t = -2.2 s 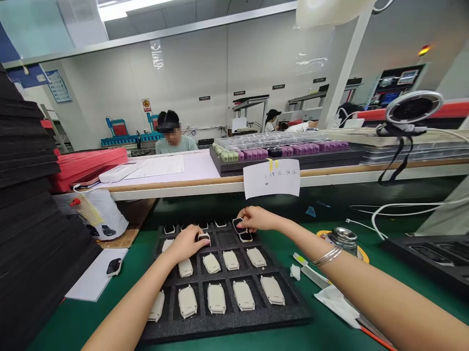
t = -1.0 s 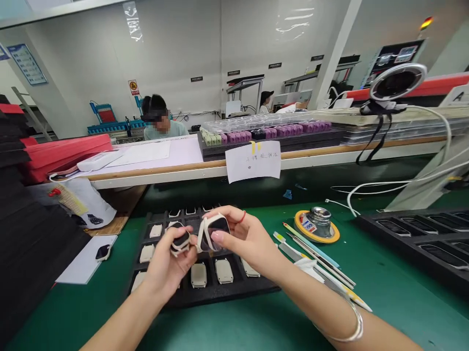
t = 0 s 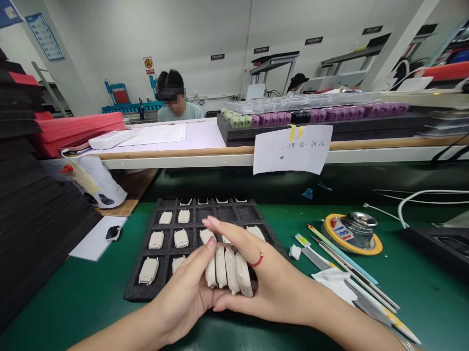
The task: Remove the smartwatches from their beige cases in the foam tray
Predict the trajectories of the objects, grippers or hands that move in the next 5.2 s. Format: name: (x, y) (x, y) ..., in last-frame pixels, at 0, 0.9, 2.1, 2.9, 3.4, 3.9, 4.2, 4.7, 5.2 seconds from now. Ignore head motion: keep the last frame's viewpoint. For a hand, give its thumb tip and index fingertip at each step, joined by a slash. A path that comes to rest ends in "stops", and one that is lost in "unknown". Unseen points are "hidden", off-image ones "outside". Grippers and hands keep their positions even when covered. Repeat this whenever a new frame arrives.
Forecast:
beige smartwatch: (244, 274) (244, 275) (255, 292) (247, 285) (252, 287) (262, 283) (262, 283) (257, 290) (245, 292)
beige smartwatch: (232, 270) (232, 273) (241, 286) (233, 283) (240, 290) (247, 281) (247, 283) (242, 286) (231, 287)
beige smartwatch: (221, 267) (220, 268) (227, 283) (221, 288) (228, 296) (233, 279) (232, 279) (227, 280) (218, 285)
beige smartwatch: (210, 268) (210, 269) (214, 283) (208, 290) (216, 303) (218, 280) (218, 272) (213, 278) (205, 284)
left hand: (219, 239)/(235, 250) (234, 257)/(233, 247) (259, 298)/(249, 261) (260, 313)/(243, 261) (254, 308)/(252, 265) (269, 312)/(248, 255) (238, 277)/(244, 245) (246, 282)/(240, 247) (264, 316)/(240, 253)
right hand: (214, 307)/(208, 224) (218, 298)/(211, 214) (221, 309)/(220, 224) (249, 328)/(236, 216) (230, 337)/(208, 226) (224, 314)/(238, 210) (224, 297)/(237, 209) (223, 299)/(229, 219) (220, 314)/(217, 246)

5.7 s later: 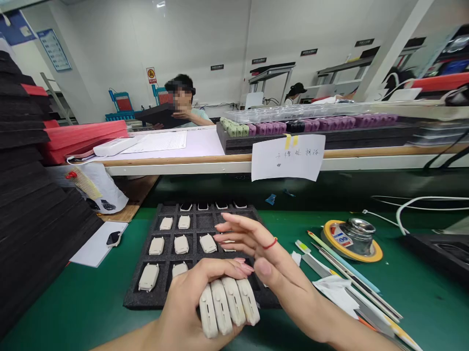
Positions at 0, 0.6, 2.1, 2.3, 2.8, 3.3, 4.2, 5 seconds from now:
beige smartwatch: (248, 301) (254, 286) (222, 280) (222, 280) (222, 278) (227, 267) (249, 218) (246, 220)
beige smartwatch: (234, 302) (240, 285) (204, 278) (205, 277) (205, 277) (209, 262) (218, 259) (221, 274)
beige smartwatch: (221, 306) (227, 284) (197, 278) (198, 278) (200, 280) (203, 275) (204, 266) (207, 281)
beige smartwatch: (207, 311) (214, 284) (190, 272) (191, 271) (192, 272) (195, 263) (196, 258) (202, 285)
left hand: (249, 322)/(243, 277) (259, 341)/(221, 235) (203, 251)/(227, 258) (202, 253)/(227, 259) (202, 253)/(225, 258) (213, 247)/(225, 262) (213, 244)/(221, 247) (212, 243)/(229, 262)
right hand: (257, 257)/(228, 216) (215, 315)/(222, 215) (263, 234)/(266, 228) (264, 242)/(260, 244) (263, 329)/(220, 308) (224, 286)/(215, 248) (251, 219)/(245, 210) (241, 240)/(248, 251)

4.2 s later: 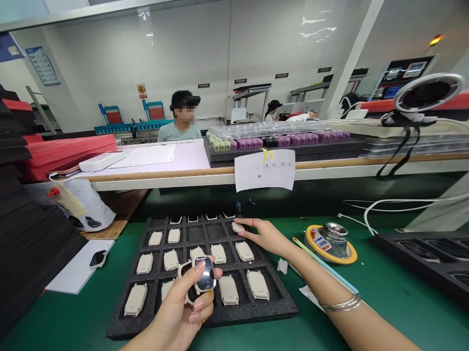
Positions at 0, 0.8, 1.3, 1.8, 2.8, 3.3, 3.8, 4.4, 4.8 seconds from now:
beige smartwatch: (205, 274) (206, 289) (203, 291) (201, 291) (209, 224) (206, 234) stops
beige smartwatch: (193, 283) (193, 298) (190, 299) (192, 301) (205, 297) (207, 287) (207, 291) (203, 289) (209, 293)
beige smartwatch: (185, 274) (190, 303) (187, 304) (188, 307) (198, 307) (194, 297) (192, 301) (190, 301) (194, 297)
left hand: (201, 259)/(210, 260) (199, 258)/(217, 276) (195, 257)/(217, 276) (195, 258)/(210, 283) (215, 275)/(223, 283) (198, 253)/(216, 280) (195, 256)/(223, 275) (191, 255)/(218, 278) (194, 260)/(214, 280)
right hand: (239, 230)/(234, 221) (225, 253)/(232, 263) (235, 274)/(223, 276) (207, 313)/(200, 288) (211, 229)/(208, 220) (209, 315)/(212, 295) (247, 240)/(250, 247) (219, 313)/(202, 312) (206, 316)/(199, 271)

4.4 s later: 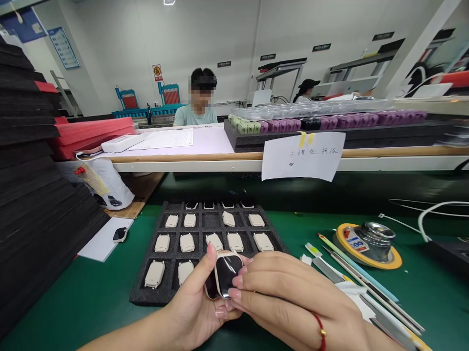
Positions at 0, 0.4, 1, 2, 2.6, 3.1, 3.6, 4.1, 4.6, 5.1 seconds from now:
beige smartwatch: (229, 275) (235, 279) (215, 211) (211, 220) stops
beige smartwatch: (212, 284) (216, 280) (231, 299) (233, 278) (229, 272) (227, 272) (233, 280) (234, 240) (172, 202) (172, 205)
left hand: (214, 240)/(241, 265) (217, 244)/(236, 267) (239, 254)/(247, 289) (224, 243)/(248, 268) (217, 236)/(242, 262) (214, 236)/(239, 264) (221, 246)/(236, 264) (238, 257)/(237, 273) (247, 295)/(244, 297) (243, 283)/(242, 287)
right hand: (247, 301)/(230, 298) (228, 300)/(224, 257) (213, 217)/(215, 208) (232, 216)/(227, 211) (259, 243)/(259, 252) (257, 289)/(238, 284) (227, 294)/(220, 253) (232, 251)/(227, 228) (171, 207)/(173, 200) (208, 202)/(210, 195)

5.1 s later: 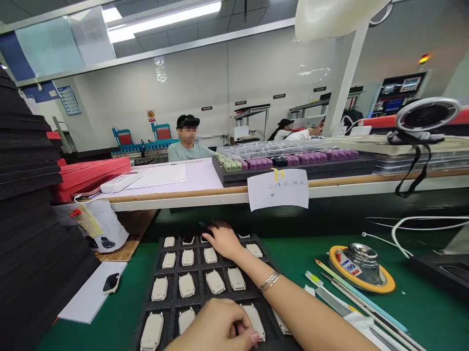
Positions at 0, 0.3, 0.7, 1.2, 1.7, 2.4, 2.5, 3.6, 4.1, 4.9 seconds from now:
bunch of four beige smartwatches: hidden (224, 233) (223, 231) (242, 230) (207, 224) (223, 273) (231, 286) (248, 316) (251, 322) (248, 331)
left hand: (252, 331)/(252, 336) (206, 240)/(202, 238) (194, 233)/(189, 230) (213, 232)/(208, 227) (212, 223)/(211, 222) (213, 263)/(216, 265) (222, 263)/(233, 274) (280, 350)/(252, 294) outside/(260, 301) (264, 346)/(260, 300)
right hand: (207, 235)/(207, 228) (223, 230)/(224, 224) (221, 232)/(222, 225) (238, 224)/(239, 220) (236, 229)/(237, 223) (213, 262)/(219, 257) (219, 277)/(229, 274) outside/(226, 265) outside/(226, 263) outside/(221, 252)

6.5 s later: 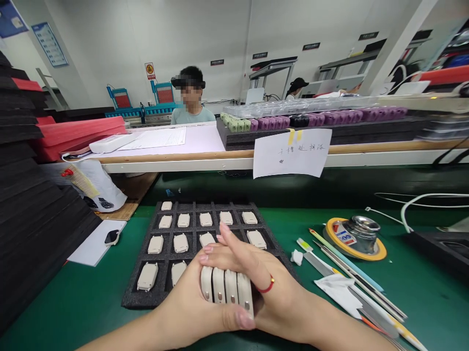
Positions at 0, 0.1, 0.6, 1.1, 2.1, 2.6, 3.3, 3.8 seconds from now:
bunch of four beige smartwatches: (226, 289) (222, 288) (229, 300) (233, 274) (216, 272) (216, 272) (214, 268) (216, 267)
left hand: (258, 310)/(246, 254) (261, 316)/(243, 257) (251, 316)/(243, 272) (257, 339)/(217, 224) (202, 249)/(230, 258) (202, 245)/(228, 251) (207, 251)/(221, 250) (206, 246)/(213, 251)
right hand: (217, 303)/(220, 230) (219, 310)/(215, 240) (264, 247)/(235, 202) (215, 296)/(228, 207) (223, 297)/(220, 238) (246, 260)/(239, 236) (219, 296)/(209, 263) (226, 283)/(212, 245)

